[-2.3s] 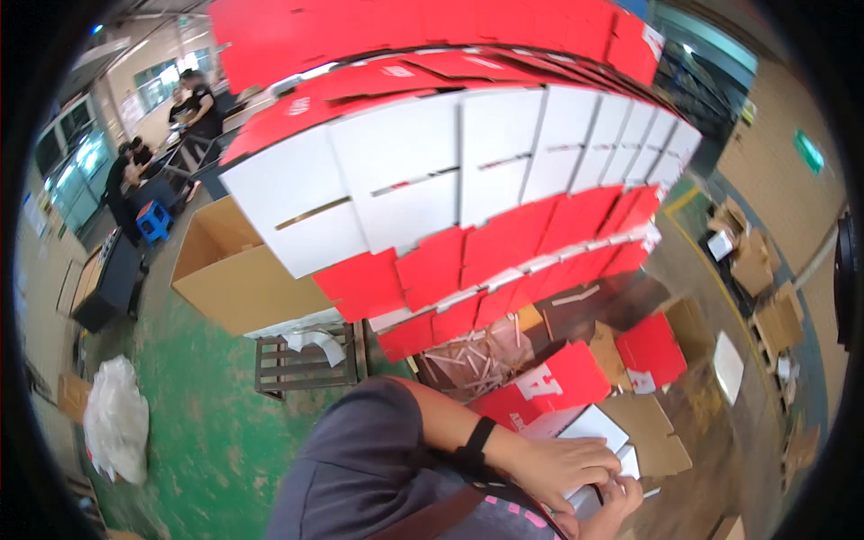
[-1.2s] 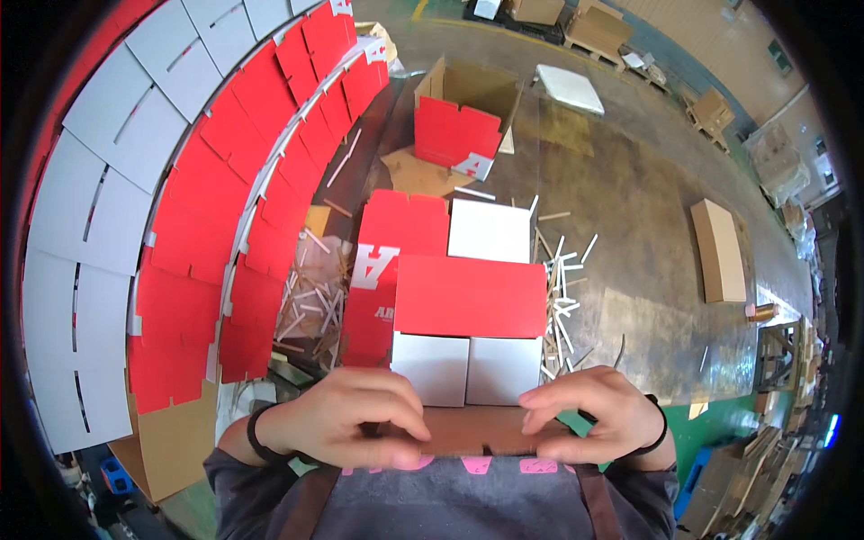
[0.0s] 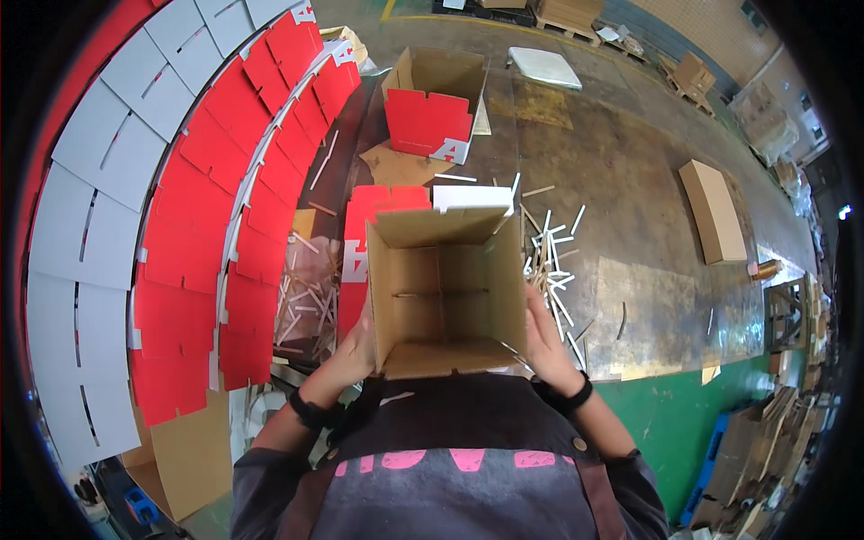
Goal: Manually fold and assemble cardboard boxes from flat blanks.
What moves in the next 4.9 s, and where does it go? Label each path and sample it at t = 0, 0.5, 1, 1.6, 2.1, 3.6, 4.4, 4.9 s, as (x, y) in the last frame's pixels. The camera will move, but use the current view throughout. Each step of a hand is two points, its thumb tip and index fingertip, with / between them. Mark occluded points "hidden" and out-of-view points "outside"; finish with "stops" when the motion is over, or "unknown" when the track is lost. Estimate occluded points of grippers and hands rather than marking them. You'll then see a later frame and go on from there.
red and white cardboard box: (445, 290) (456, 280) (448, 281) (458, 5) (456, 48) (431, 79) (448, 77) (448, 77)
red and white cardboard box: (398, 202) (398, 202) (398, 202) (398, 202) (398, 202) (398, 202) (433, 268) (441, 284)
left hand: (391, 335)/(373, 289) (365, 288)/(374, 285) (364, 303)/(379, 252) (369, 276)/(337, 250) (379, 293)/(349, 266) (401, 138)/(384, 120) (361, 273)/(353, 265) (309, 323)/(363, 285)
right hand: (522, 313)/(517, 279) (536, 283)/(523, 278) (567, 315)/(551, 268) (477, 40)/(491, 38) (458, 58)/(465, 50) (444, 102)/(447, 95) (497, 277)/(517, 267) (487, 229)/(513, 160)

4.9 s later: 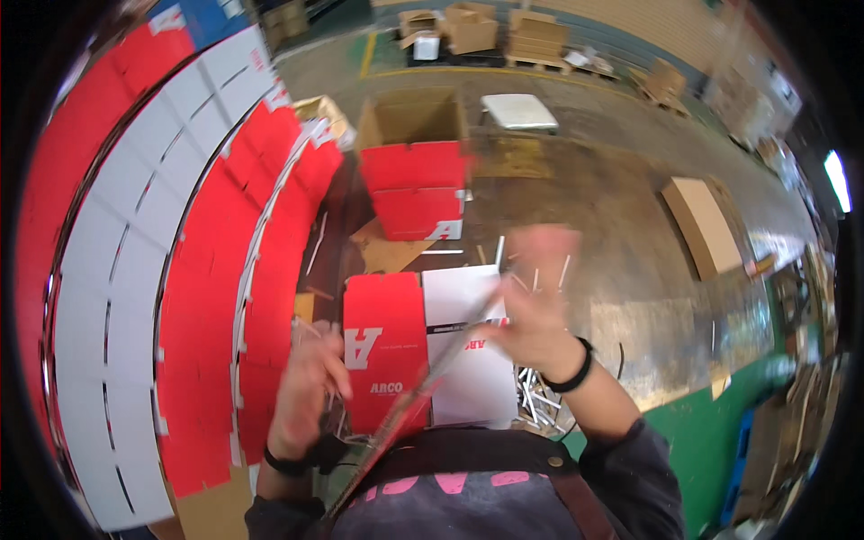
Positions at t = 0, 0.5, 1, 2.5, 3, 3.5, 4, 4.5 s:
red and white cardboard box: (421, 389) (474, 366) (421, 354) (431, 389) (430, 395) (428, 400) (444, 389) (441, 350)
left hand: (314, 433)/(354, 395) (308, 365)/(304, 359) (314, 347)/(307, 334) (453, 432)/(463, 389) (454, 445)/(474, 431) (400, 454)/(400, 444) (407, 393)/(384, 356) (368, 417)/(361, 361)
right hand: (463, 320)/(475, 259) (427, 400)/(459, 384) (486, 347)/(495, 329) (423, 317)/(407, 263) (443, 388)/(407, 352) (512, 443)/(498, 426) (503, 379)/(511, 364) (539, 375)/(529, 340)

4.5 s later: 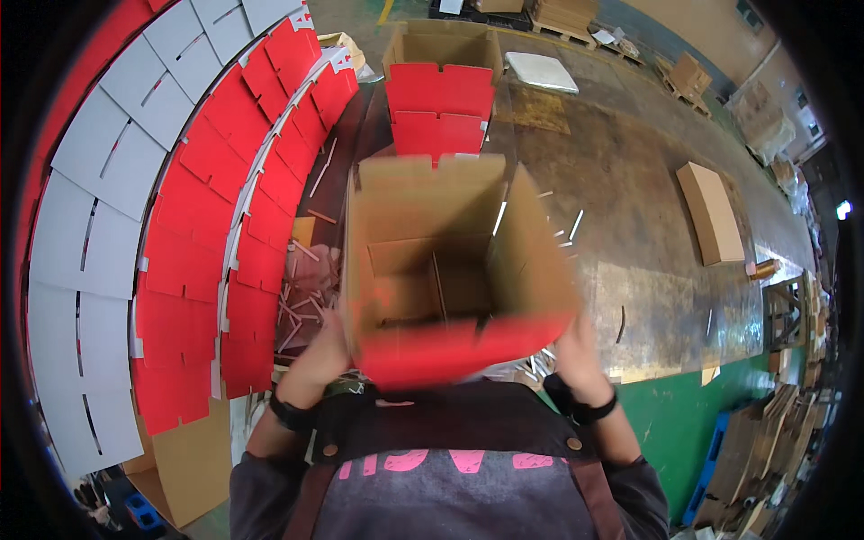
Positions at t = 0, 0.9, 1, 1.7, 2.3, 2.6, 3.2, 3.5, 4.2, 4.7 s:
red and white cardboard box: (456, 270) (444, 306) (445, 305) outside (450, 1) (446, 30) (451, 37) stops
red and white cardboard box: (409, 218) (409, 218) (409, 218) (409, 218) (409, 218) (409, 218) (424, 265) (423, 311) (437, 302) (417, 293)
left hand: (368, 337)/(365, 279) (363, 319)/(378, 310) (364, 318)/(379, 308) (336, 237)/(332, 227) (383, 60)/(391, 77) (370, 65)/(380, 89) (331, 280)/(335, 275) (331, 314)/(386, 288) (446, 297)/(431, 289) (316, 295)/(317, 284)
right hand: (557, 309)/(546, 276) (545, 318)/(537, 295) (550, 321)/(545, 295) (591, 70)/(597, 55) (504, 14)/(520, 15) (486, 38)/(491, 6) (505, 278)/(520, 267) (471, 249)/(478, 186) (455, 341)/(476, 326) (523, 297)/(526, 295)

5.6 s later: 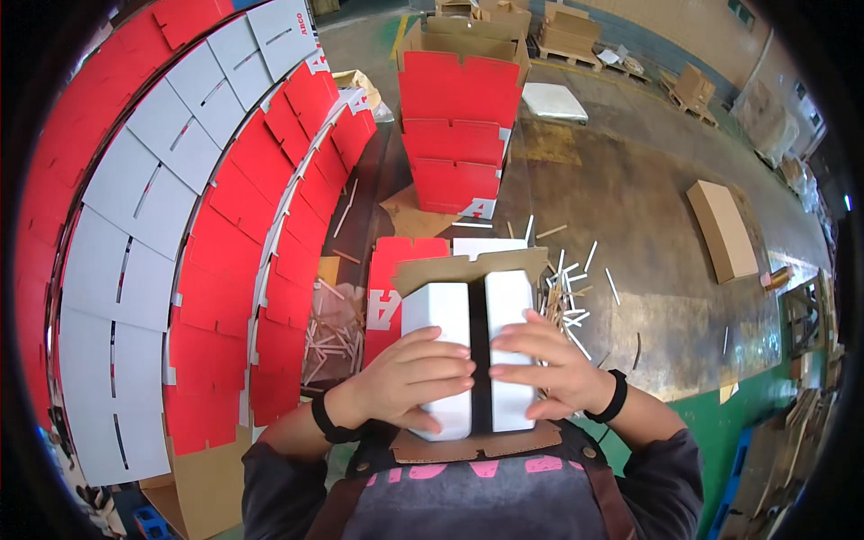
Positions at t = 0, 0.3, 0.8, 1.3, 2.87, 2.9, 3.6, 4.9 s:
red and white cardboard box: (473, 351) (465, 350) (461, 343) (473, 365) (475, 277) (483, 281) (470, 332) outside
left hand: (453, 426)/(461, 384) (480, 397)/(479, 368) (481, 410)/(502, 387) (483, 421)/(498, 408) (406, 394)/(405, 314) (397, 399)/(401, 316) (392, 343)/(398, 344) (422, 37)/(416, 65)
right hand: (511, 411)/(506, 380) (480, 414)/(486, 358) (452, 276)/(438, 228) (476, 368)/(450, 322) (605, 324)/(566, 304) (618, 319)/(574, 295) (552, 341)/(539, 334) (547, 18)/(555, 3)

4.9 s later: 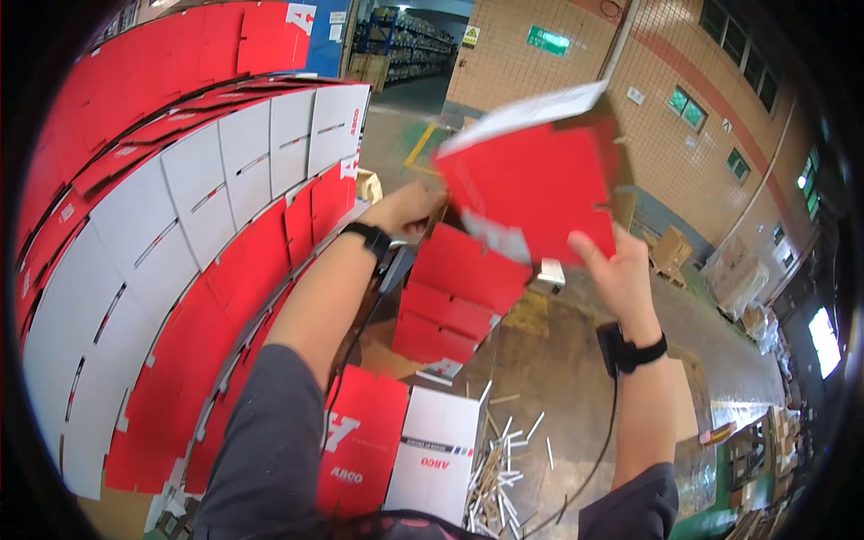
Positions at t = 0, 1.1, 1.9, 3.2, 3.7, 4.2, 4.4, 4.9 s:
red and white cardboard box: (533, 175) (487, 222) stops
red and white cardboard box: (398, 448) (421, 453) outside outside outside outside outside outside
left hand: (451, 194)/(434, 218) (294, 423)/(310, 419) (410, 476)/(391, 461) (318, 537)/(333, 509) outside/(351, 524) (398, 535)/(378, 514) (419, 533)/(413, 508) outside/(448, 530)
right hand: (575, 239)/(586, 220) (494, 457)/(492, 458) outside/(501, 530) (456, 493)/(468, 486) outside/(457, 507) outside/(420, 530) outside/(417, 520) (422, 439)/(411, 411)

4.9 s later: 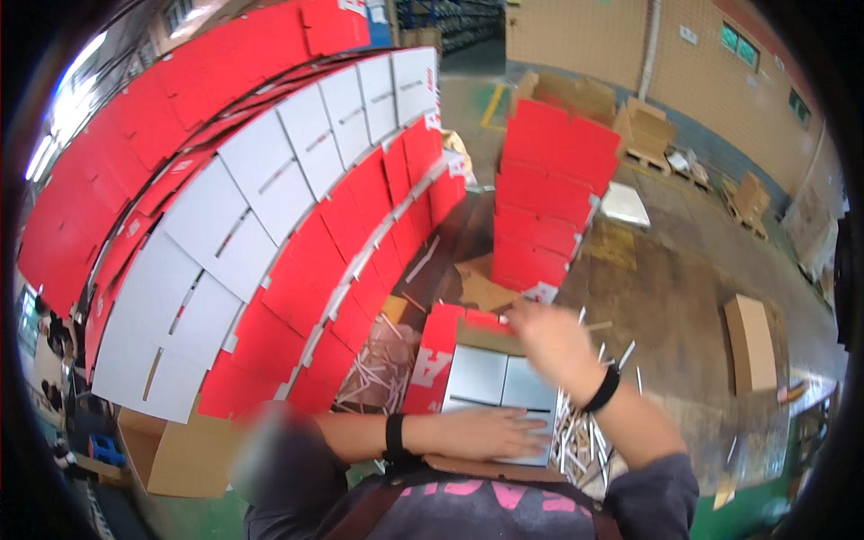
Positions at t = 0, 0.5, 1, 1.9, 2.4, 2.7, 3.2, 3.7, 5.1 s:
red and white cardboard box: (499, 398) (513, 408) (510, 417) (530, 372) (502, 394) (499, 393) (511, 402) (646, 314) (570, 109)
red and white cardboard box: (435, 358) (435, 358) (435, 358) (435, 358) (435, 358) (435, 358) (435, 358) (435, 358) (495, 370)
left hand: (506, 460)/(542, 448) (504, 475)/(526, 466) (482, 426)/(488, 413) (443, 416)/(455, 357) (424, 406)/(439, 392) (427, 394)/(435, 389) (442, 395)/(461, 388) (418, 326)/(422, 301) (423, 349)/(430, 344)
right hand: (527, 346)/(517, 319) (501, 421)/(491, 377) (555, 437)/(553, 420) (629, 397)/(595, 383) (574, 416)/(561, 401) (569, 417)/(556, 406) (599, 434)/(598, 398) (715, 386)/(723, 360) (566, 385)/(570, 385)

